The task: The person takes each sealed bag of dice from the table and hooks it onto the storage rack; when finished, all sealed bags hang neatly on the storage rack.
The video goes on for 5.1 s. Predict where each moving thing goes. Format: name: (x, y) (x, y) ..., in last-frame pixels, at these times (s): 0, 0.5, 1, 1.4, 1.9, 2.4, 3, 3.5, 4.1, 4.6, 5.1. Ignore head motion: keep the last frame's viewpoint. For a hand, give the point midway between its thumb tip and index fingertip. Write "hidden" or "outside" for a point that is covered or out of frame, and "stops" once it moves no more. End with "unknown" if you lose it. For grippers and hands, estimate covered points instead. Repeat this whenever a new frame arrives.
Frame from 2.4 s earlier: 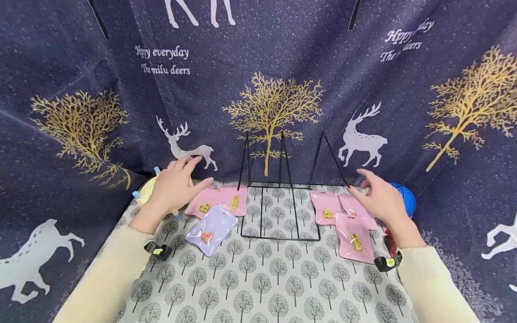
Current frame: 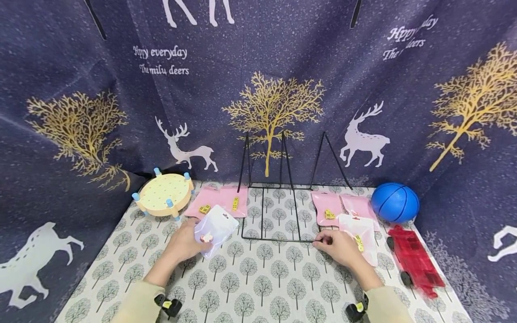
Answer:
purple sealed bag of orange dice: (217, 230) (215, 233) (215, 233) (215, 225) (220, 218) (225, 217) (232, 216) (237, 212) (240, 207) (240, 198) (242, 184)
left hand: (202, 234) (204, 237) (206, 237) (206, 230) (212, 227) (217, 225) (224, 223) (229, 219) (232, 215) (235, 206) (238, 193)

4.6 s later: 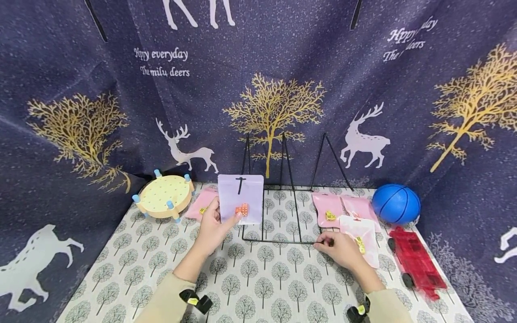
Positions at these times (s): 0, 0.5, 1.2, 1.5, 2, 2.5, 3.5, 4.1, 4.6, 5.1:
purple sealed bag of orange dice: (241, 199) (243, 185) (247, 165) (247, 160) stops
left hand: (236, 207) (238, 194) (242, 175) (242, 170) (243, 168) (239, 174) (221, 189) (222, 199) (227, 205) (227, 207)

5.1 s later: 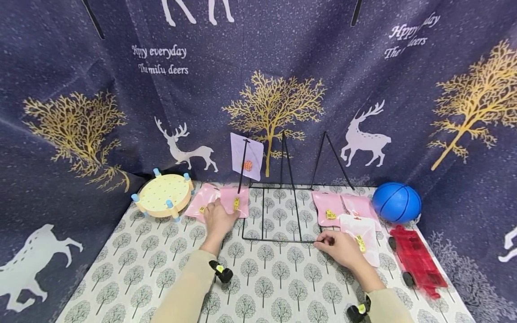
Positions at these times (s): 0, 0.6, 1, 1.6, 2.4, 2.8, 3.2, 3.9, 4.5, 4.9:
pink sealed bag of yellow dice: (234, 202) (233, 202) (232, 204) (231, 206) (230, 203) (228, 200) (221, 200) (228, 209) (236, 214) (237, 210)
left hand: (227, 206) (226, 205) (221, 205) (221, 207) (217, 207) (215, 208) (208, 210) (213, 217) (218, 221) (220, 218)

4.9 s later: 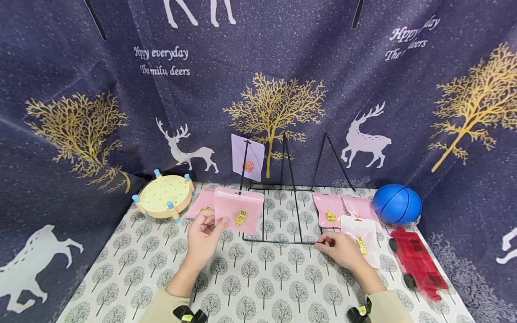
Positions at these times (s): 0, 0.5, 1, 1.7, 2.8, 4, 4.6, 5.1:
pink sealed bag of yellow dice: (238, 211) (240, 204) (242, 191) (245, 172) (246, 161) stops
pink sealed bag of yellow dice: (202, 202) (202, 202) (202, 202) (202, 202) (202, 202) (202, 202) (206, 203) (212, 207)
left hand: (221, 219) (224, 213) (228, 201) (232, 182) (233, 173) (215, 196) (213, 207) (214, 210)

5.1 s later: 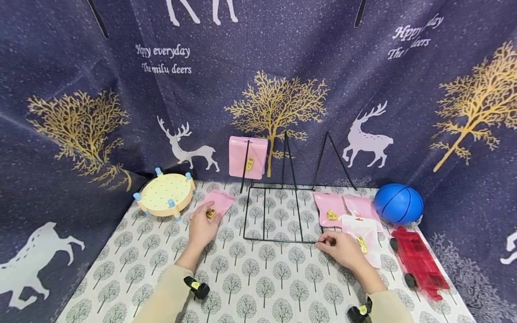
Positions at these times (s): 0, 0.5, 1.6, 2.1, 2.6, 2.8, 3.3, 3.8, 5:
pink sealed bag of yellow dice: (213, 205) (214, 207) (214, 208) (214, 209) (211, 210) (210, 211) (215, 215) (228, 221) (275, 219)
left hand: (215, 209) (208, 207) (206, 210) (206, 210) (204, 212) (204, 214) (210, 219) (224, 225) (271, 221)

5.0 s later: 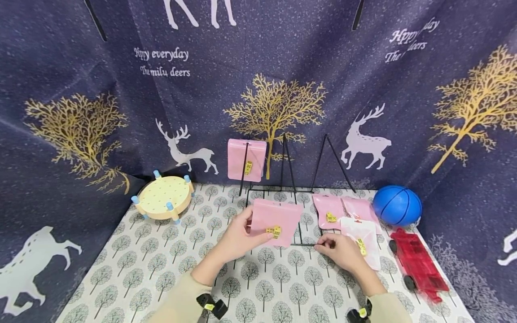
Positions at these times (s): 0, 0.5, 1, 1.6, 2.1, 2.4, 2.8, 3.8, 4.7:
pink sealed bag of yellow dice: (275, 223) (286, 217) (289, 212) (289, 201) (289, 188) (288, 183) (285, 175) (284, 165) (284, 163)
left hand: (270, 223) (280, 219) (282, 216) (283, 208) (282, 196) (281, 190) (279, 181) (278, 173) (270, 196)

